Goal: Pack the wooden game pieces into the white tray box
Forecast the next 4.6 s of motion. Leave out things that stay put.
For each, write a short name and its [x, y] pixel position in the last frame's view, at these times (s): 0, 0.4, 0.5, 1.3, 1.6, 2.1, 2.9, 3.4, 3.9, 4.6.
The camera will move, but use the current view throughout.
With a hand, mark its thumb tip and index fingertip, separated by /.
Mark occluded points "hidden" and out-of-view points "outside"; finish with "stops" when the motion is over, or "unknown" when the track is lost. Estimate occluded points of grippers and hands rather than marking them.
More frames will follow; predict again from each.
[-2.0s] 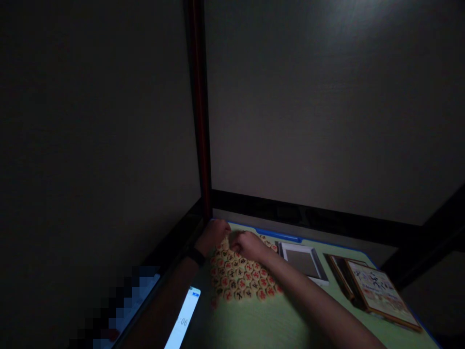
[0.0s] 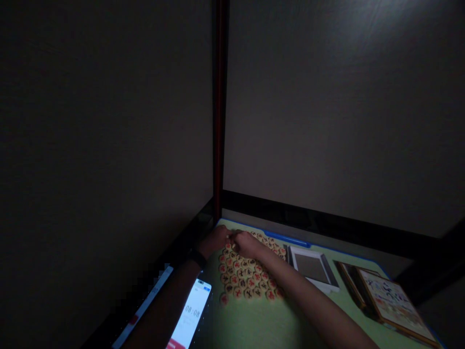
left hand: [229, 240]/[229, 244] [230, 239]/[232, 239] [230, 240]/[232, 239] [231, 239]/[233, 238] [236, 238]/[236, 241] [236, 236]/[235, 241] [231, 235]/[236, 233] [232, 240]/[238, 236] [241, 239]/[241, 236] [249, 281]/[244, 262]

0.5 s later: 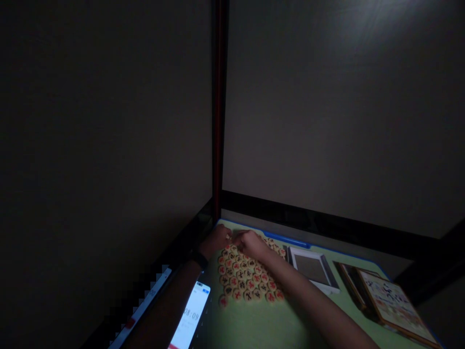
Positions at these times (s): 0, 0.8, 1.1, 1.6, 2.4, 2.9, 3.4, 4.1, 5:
left hand: [229, 240]/[231, 239] [231, 239]/[233, 239] [236, 239]/[235, 241] [235, 236]/[234, 241] [230, 235]/[236, 233] [231, 240]/[237, 237] [241, 239]/[241, 236] [248, 282]/[243, 263] [258, 280]/[251, 260]
right hand: [243, 246]/[236, 249] [248, 233]/[240, 236] [249, 234]/[242, 237] [242, 239]/[235, 237] [243, 243]/[239, 247] [265, 237]/[262, 243] [270, 241]/[269, 246] [247, 242]/[242, 238] [276, 245]/[273, 249]

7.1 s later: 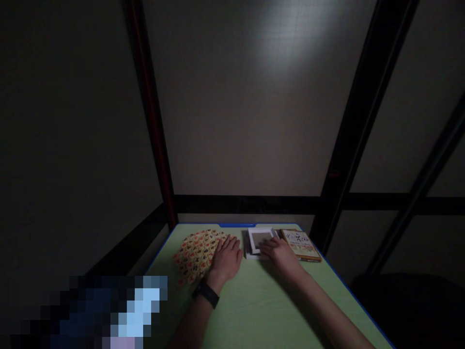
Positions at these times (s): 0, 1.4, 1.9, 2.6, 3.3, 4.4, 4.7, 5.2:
white tray box: [262, 240] [262, 240] [262, 240] [262, 240] [262, 240] [261, 238] [263, 233] [246, 282]
left hand: [241, 250]/[241, 242] [242, 247]/[239, 247] [219, 247]/[213, 254] [213, 276]/[208, 271] [206, 275]/[206, 268] [213, 278]/[209, 273] [213, 278]/[210, 274] [188, 272]/[191, 263]
right hand: [262, 252]/[257, 251] [259, 257]/[255, 258] [238, 273]/[233, 274] [232, 277]/[226, 276] [249, 263]/[244, 255] [253, 250]/[252, 251] [253, 246]/[252, 247] [230, 317]/[232, 312]

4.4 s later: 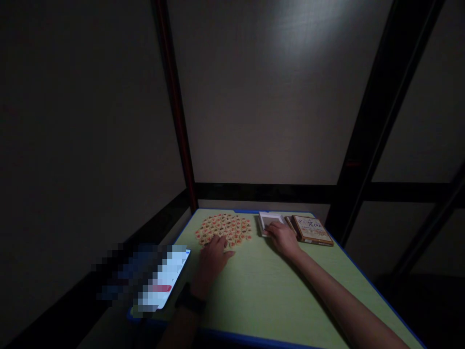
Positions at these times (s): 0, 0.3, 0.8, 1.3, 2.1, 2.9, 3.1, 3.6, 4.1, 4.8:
white tray box: [273, 224] [275, 218] [258, 258] [262, 262] [263, 266] stops
left hand: [229, 252]/[226, 248] [229, 252]/[226, 249] [208, 244]/[210, 238] [202, 240]/[205, 238] [202, 243]/[205, 243] [250, 263]/[252, 257] [250, 264]/[252, 258] [253, 265]/[252, 263] [251, 261]/[251, 263] [250, 261]/[251, 263]
right hand: [265, 232]/[265, 233] [265, 227]/[264, 229] [244, 281]/[246, 278] [248, 257]/[255, 259] [268, 252]/[259, 254] [267, 252]/[258, 253] [258, 233]/[251, 233] [240, 216]/[236, 216] [240, 217]/[236, 218] [242, 220]/[235, 222]

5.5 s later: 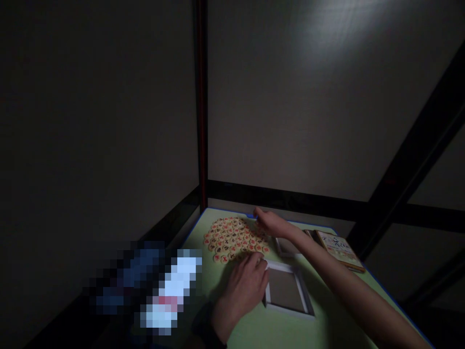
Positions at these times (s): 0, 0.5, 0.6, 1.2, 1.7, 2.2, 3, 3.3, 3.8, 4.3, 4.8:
round wooden game piece: hidden [265, 250] [263, 259] [267, 269] [269, 264] [269, 264] [266, 265] [267, 265] [269, 267] stops
left hand: [265, 271]/[267, 271] [260, 253]/[262, 255] [258, 257]/[262, 256] [267, 274]/[267, 269] [267, 267]/[270, 260] [267, 267]/[268, 263] [266, 267]/[268, 267] [265, 268]/[269, 263] [269, 274]/[270, 264] [271, 274]/[271, 267] [267, 274]/[272, 269]
right hand: [262, 227]/[254, 220] [271, 269]/[266, 265] [275, 265]/[270, 259] [286, 274]/[275, 267] [284, 268]/[277, 264] [281, 272]/[282, 268] [280, 277]/[281, 276] [279, 277]/[280, 275] [276, 275]/[278, 273] [278, 275]/[269, 264] [276, 275]/[266, 258]

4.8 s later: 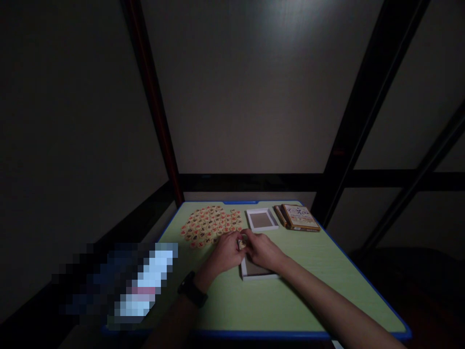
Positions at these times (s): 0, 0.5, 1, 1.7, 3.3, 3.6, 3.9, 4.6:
left hand: [240, 250]/[245, 244] [222, 232]/[226, 229] [246, 252]/[244, 244] [242, 250]/[243, 246] [248, 252]/[245, 247] [247, 252]/[245, 246] [248, 253]/[244, 245] [241, 251]/[241, 247]
right hand: [249, 248]/[241, 237] [253, 245]/[245, 230] [261, 252]/[255, 244] [262, 251]/[254, 246] [220, 212]/[214, 213] [218, 213]/[211, 211] [218, 208]/[212, 203] [254, 250]/[250, 248]

